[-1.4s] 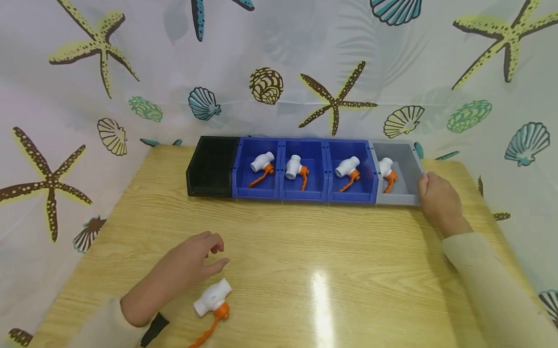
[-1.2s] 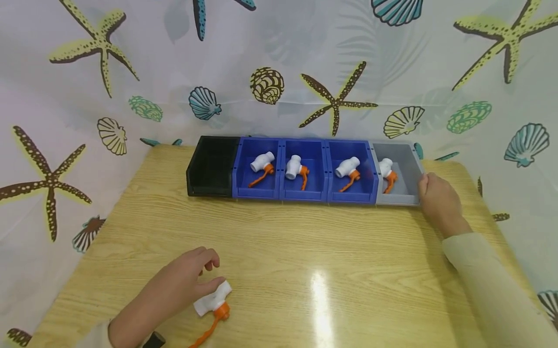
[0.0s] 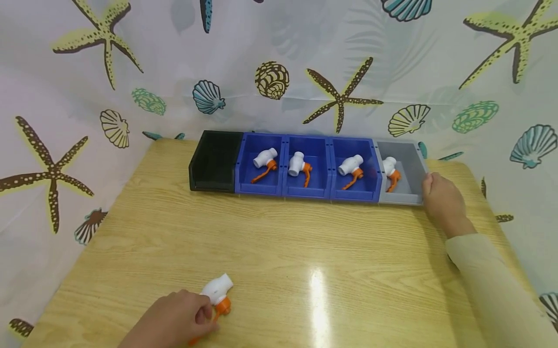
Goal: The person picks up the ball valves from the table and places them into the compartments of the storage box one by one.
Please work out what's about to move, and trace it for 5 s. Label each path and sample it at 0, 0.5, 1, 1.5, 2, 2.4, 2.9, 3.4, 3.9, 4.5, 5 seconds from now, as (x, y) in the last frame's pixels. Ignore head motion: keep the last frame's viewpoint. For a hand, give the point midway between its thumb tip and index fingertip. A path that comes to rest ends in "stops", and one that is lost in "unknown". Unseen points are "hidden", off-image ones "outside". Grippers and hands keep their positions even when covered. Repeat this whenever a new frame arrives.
white ball valve with orange handle: (217, 296) (218, 294) (219, 281) (220, 275) (221, 272) (222, 269) (223, 266) (222, 260) (217, 246) (212, 213) (204, 184)
left hand: (218, 319) (219, 319) (218, 299) (217, 294) (218, 287) (218, 286) (218, 282) (219, 278) (215, 266) (211, 230) (205, 204)

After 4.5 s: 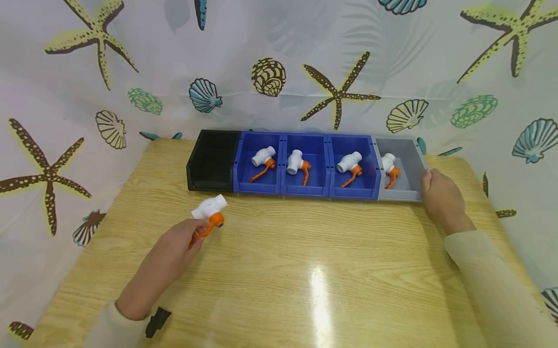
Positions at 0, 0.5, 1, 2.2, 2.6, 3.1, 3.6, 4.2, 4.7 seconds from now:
white ball valve with orange handle: (210, 213) (201, 184) (205, 169) (214, 156) (217, 157) stops
left hand: (210, 230) (203, 203) (208, 186) (218, 168) (220, 168) (221, 170) (221, 171) (220, 173) (223, 166)

